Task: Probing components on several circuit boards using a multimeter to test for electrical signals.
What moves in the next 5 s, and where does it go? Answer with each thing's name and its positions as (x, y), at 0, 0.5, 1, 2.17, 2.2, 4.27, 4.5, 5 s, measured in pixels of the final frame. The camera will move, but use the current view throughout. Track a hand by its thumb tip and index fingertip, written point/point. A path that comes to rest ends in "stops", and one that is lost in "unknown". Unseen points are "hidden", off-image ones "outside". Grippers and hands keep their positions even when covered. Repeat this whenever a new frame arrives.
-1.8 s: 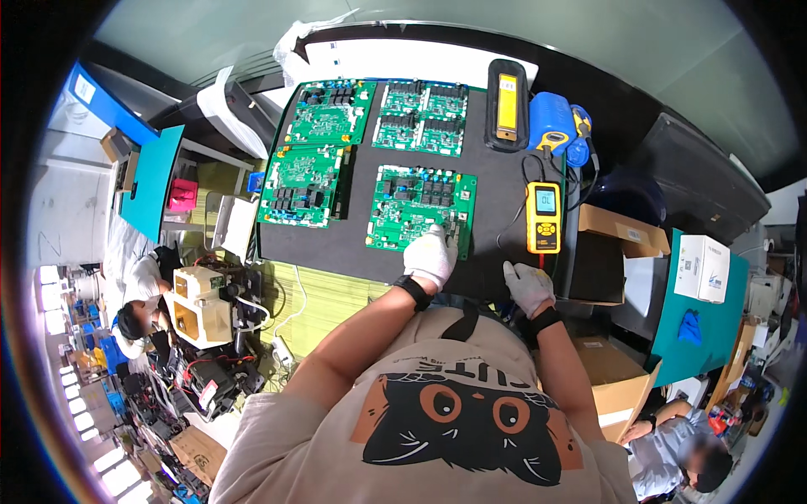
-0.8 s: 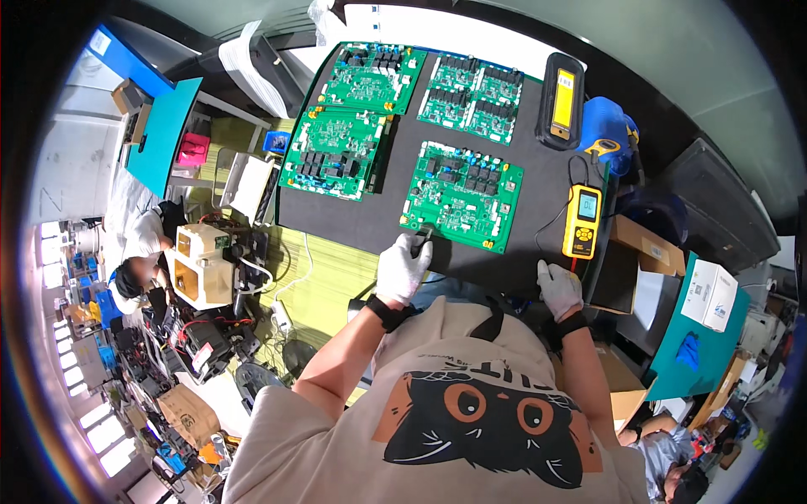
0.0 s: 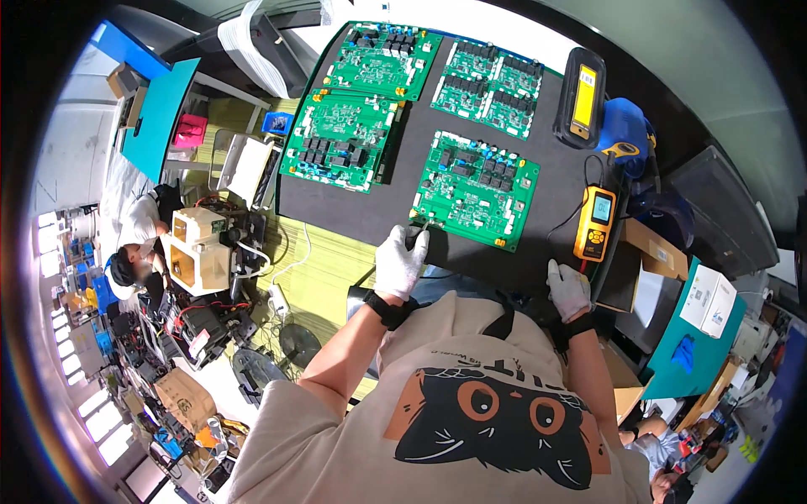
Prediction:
black wired test probe with metal tip: (412, 234) (413, 228) (415, 225) (410, 218) (410, 218) (414, 203) stops
left hand: (426, 235)/(415, 235) (423, 224)/(412, 228) (423, 223)/(414, 226) (421, 217)/(409, 221) (422, 217)/(409, 222) (421, 212)/(408, 212) stops

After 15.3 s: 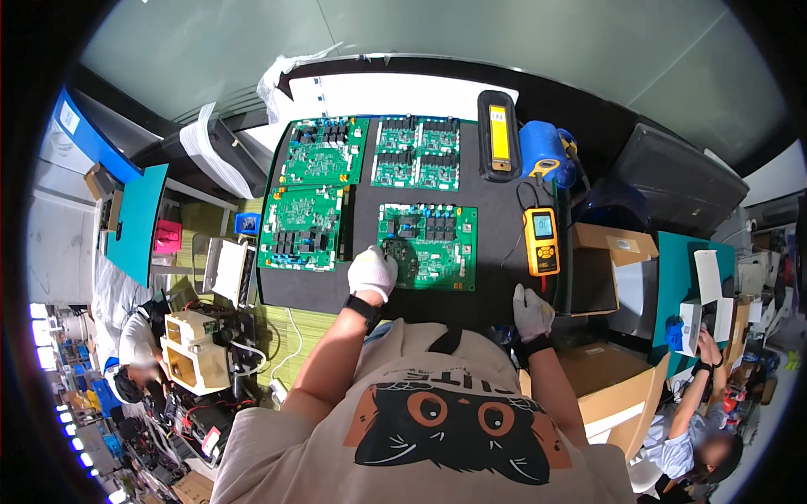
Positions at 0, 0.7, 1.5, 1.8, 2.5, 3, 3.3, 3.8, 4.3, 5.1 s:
black wired test probe with metal tip: (385, 253) (381, 258) (378, 257) (378, 256) (388, 260) (380, 267) (350, 267) (320, 307) (292, 326) (356, 305)
left hand: (390, 256)/(379, 261) (389, 257)/(378, 261) (385, 255)/(375, 261) (384, 253)/(375, 259) (397, 258)/(387, 261) (393, 263)/(392, 264) (356, 268)/(360, 266) (326, 306)/(319, 308) (296, 323)/(292, 322) (366, 306)/(359, 307)
right hand: (518, 287)/(522, 302) (515, 290)/(521, 304) (511, 291)/(519, 302) (511, 290)/(519, 301) (510, 290)/(519, 301) (511, 290)/(519, 300) (512, 290)/(520, 301) (510, 291)/(518, 301) (510, 316)/(521, 313) (522, 308)/(524, 303)

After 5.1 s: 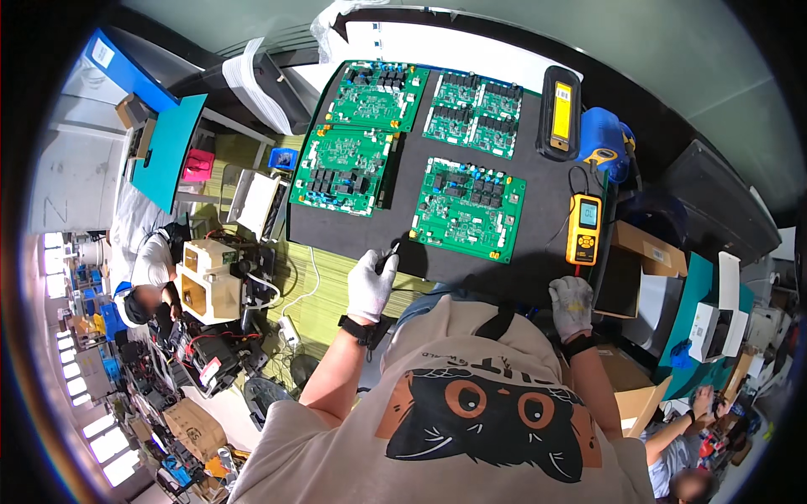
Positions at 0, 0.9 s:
black wired test probe with metal tip: (386, 256) (400, 232)
left hand: (396, 258)/(388, 258) (404, 232)/(402, 227)

